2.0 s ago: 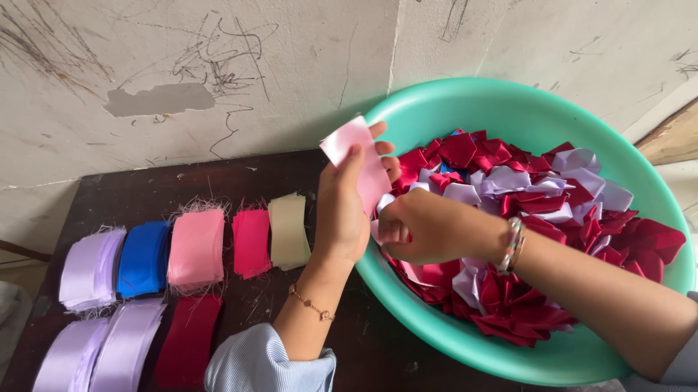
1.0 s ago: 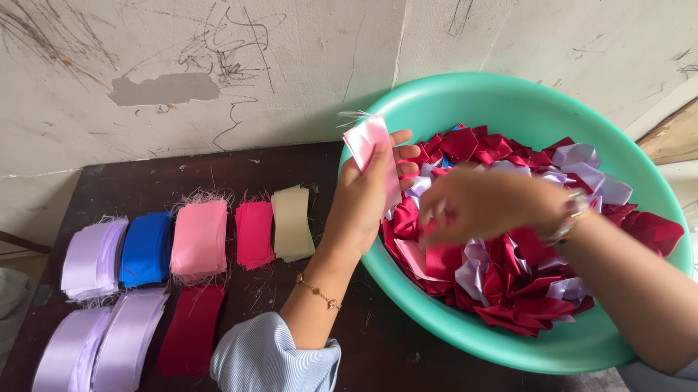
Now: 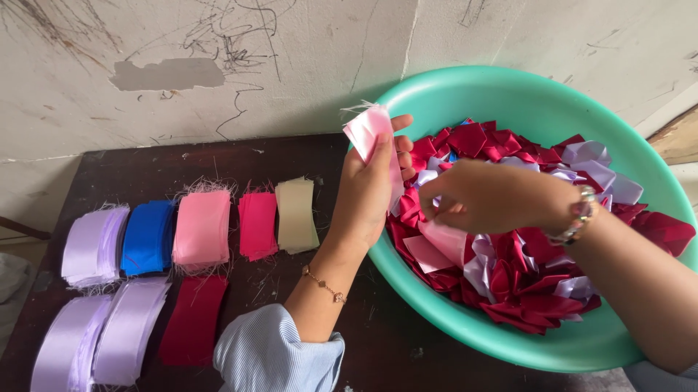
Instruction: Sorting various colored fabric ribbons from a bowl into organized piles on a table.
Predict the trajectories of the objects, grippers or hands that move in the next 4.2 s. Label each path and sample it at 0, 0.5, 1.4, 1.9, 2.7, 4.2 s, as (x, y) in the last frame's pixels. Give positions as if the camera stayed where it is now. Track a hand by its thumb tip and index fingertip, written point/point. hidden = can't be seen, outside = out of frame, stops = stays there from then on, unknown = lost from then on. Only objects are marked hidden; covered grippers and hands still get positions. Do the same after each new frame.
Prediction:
bunch of light pink ribbon strips: (375, 148) (426, 181) (364, 142) (363, 145) (420, 166) (409, 157)
light pink ribbon strip: (445, 240) (435, 191) hidden hidden hidden hidden
left hand: (383, 133)/(408, 120) (448, 159)/(464, 181) (371, 131)/(387, 110) (371, 131)/(388, 112) (430, 159)/(446, 164) (420, 146)/(440, 147)
right hand: (441, 218)/(437, 216) (451, 165)/(438, 133) (398, 234)/(390, 211) (395, 234)/(389, 226) (452, 139)/(448, 131) (438, 148)/(452, 152)

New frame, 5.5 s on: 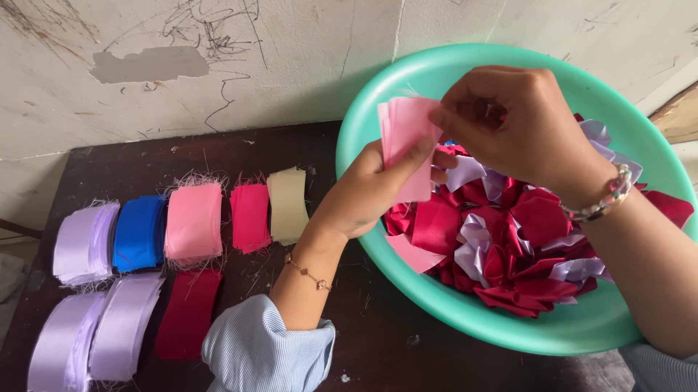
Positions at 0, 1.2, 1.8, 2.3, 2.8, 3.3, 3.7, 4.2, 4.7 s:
bunch of light pink ribbon strips: (408, 147) (380, 127) (374, 128) (376, 131) (363, 129) (361, 132) (365, 134) (367, 133) (358, 130)
dark red ribbon strip: (436, 225) (436, 225) (436, 225) (445, 218) (459, 210) (453, 234) (453, 234) hidden hidden
light pink ribbon strip: (416, 254) (419, 165) (386, 123) hidden hidden hidden hidden hidden hidden
left hand: (427, 143)/(449, 140) (370, 108)/(421, 118) (376, 116)/(405, 108) (383, 117)/(409, 109) (374, 114)/(396, 106) (373, 117)/(395, 107) (378, 118)/(402, 111) (380, 118)/(403, 111) (370, 115)/(391, 107)
right hand: (440, 116)/(448, 115) (441, 154)/(423, 144) (431, 244)/(414, 235) (474, 215)/(473, 212) (454, 161)/(435, 158) (467, 231)/(486, 221) (483, 206)/(478, 216) (475, 200)/(469, 191) (470, 167)/(488, 161)

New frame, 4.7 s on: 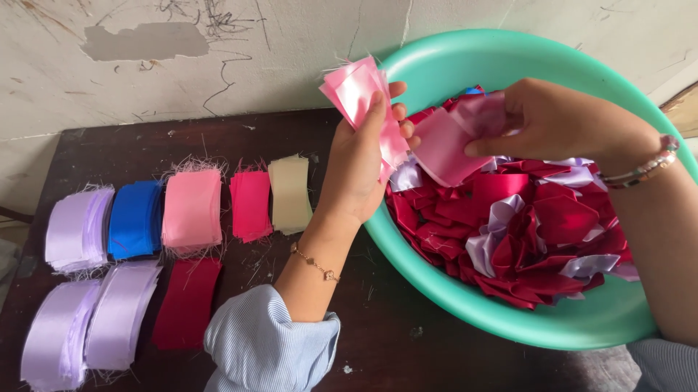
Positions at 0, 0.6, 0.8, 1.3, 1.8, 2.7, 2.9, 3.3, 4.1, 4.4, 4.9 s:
bunch of light pink ribbon strips: (365, 112) (367, 110) (370, 112) (379, 109) (384, 109) (394, 107) (398, 110) (400, 105) (386, 99) (387, 100) (379, 111)
mauve pink ribbon strip: (458, 139) (430, 173) (431, 166) (444, 98) (448, 102) (487, 73) (485, 72) (478, 62) (454, 136) stops
left hand: (380, 96)/(401, 87) (383, 96)/(404, 85) (388, 97)/(410, 88) (391, 95)/(417, 84) (378, 87)/(425, 87) (419, 116)/(431, 104) (427, 122)/(432, 107) (434, 131)/(423, 110) (428, 124)/(417, 109) (432, 125)/(421, 112) (377, 96)/(404, 83)
right hand: (481, 153)/(500, 146) (424, 178)/(444, 146) (439, 157)/(433, 108) (453, 130)/(448, 69) (456, 134)/(436, 84) (482, 99)/(477, 91) (478, 96)/(470, 86) (485, 91)/(473, 59) (450, 126)/(446, 115) (436, 130)/(442, 129) (460, 111)/(457, 97)

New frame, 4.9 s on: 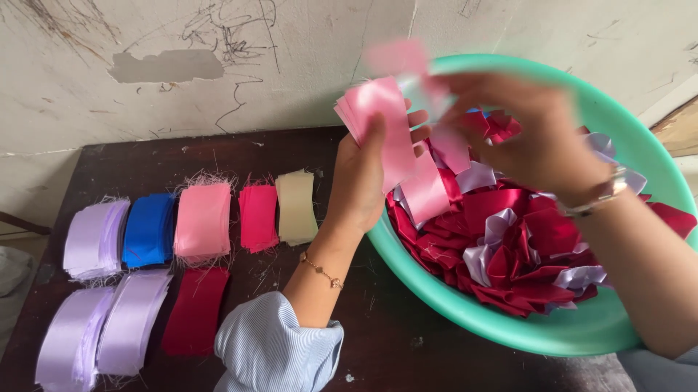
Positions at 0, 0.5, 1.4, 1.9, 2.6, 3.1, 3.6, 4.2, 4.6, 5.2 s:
bunch of light pink ribbon strips: (381, 128) (365, 124) (379, 121) (371, 124) (368, 125) (372, 117) (374, 123) (370, 126) (366, 124) (365, 122)
mauve pink ribbon strip: (449, 147) (444, 145) (451, 100) (467, 169) stops
light pink ribbon strip: (424, 191) (424, 191) (424, 191) (424, 191) (435, 153) (425, 90) (414, 117) hidden hidden hidden
left hand: (379, 116)/(404, 104) (375, 124)/(396, 101) (397, 130)/(401, 121) (384, 123)/(400, 97) (388, 131)/(399, 100) (395, 128)/(405, 96) (385, 115)/(412, 131) (375, 120)/(395, 101) (373, 119)/(393, 100) (382, 115)/(400, 102)
right hand: (455, 129)/(451, 117) (453, 138)/(459, 150) (466, 118)/(453, 91) (487, 131)/(491, 98) (461, 151)/(462, 151) (444, 117)/(445, 110) (434, 121)/(434, 113) (427, 120)/(435, 151) (424, 177)/(427, 164) (453, 137)/(455, 141)

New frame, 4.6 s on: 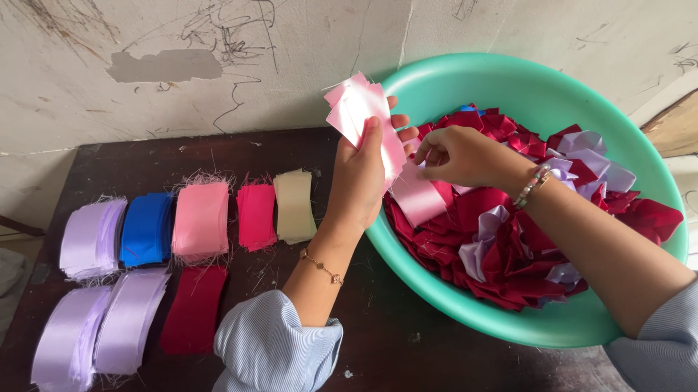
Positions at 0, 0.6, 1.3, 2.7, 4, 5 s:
bunch of light pink ribbon strips: (365, 124) (364, 123) (370, 128) (380, 135) (335, 261) (334, 251)
left hand: (372, 120)/(391, 101) (381, 115)/(398, 103) (380, 116)/(401, 101) (398, 118)/(357, 66) (380, 268)/(327, 214) (339, 270)/(321, 236)
right hand: (422, 177)/(424, 164) (450, 138)/(452, 141) (417, 185)/(429, 178) (421, 200)/(405, 74) (357, 273)/(336, 264) (356, 262)/(347, 253)

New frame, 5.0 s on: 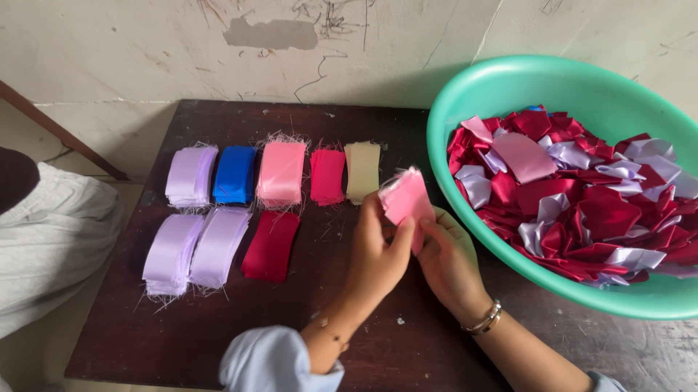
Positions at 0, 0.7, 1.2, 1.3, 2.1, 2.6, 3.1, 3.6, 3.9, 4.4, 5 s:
bunch of light pink ribbon strips: (407, 207) (275, 166) (279, 166) (282, 167) (293, 159) stops
mauve pink ribbon strip: (523, 157) (523, 157) (523, 157) (523, 157) (523, 157) (519, 152) (514, 105) (466, 116) (469, 115) (525, 115) (508, 147)
dark red ribbon strip: hidden hidden hidden hidden hidden hidden hidden (536, 197) (574, 133) (586, 120) (482, 105)
left hand: (414, 221)/(398, 191) (257, 160)/(240, 130) (283, 149)/(255, 131) (296, 157)/(259, 132) (455, 179)/(441, 135) (460, 176)/(440, 133) (528, 108)/(529, 116) (463, 107)/(475, 92) (466, 108)/(478, 91) (560, 129)/(528, 67) (487, 118)/(504, 105)
right hand: (424, 220)/(415, 212) (412, 213)/(396, 209) (412, 212)/(394, 211) (413, 211)/(395, 210) (610, 223)/(595, 197) (536, 147)/(529, 120) (535, 125)/(526, 114) (548, 203)/(529, 185) (576, 136)/(566, 123) (587, 129)/(593, 115) (511, 244)/(465, 202)

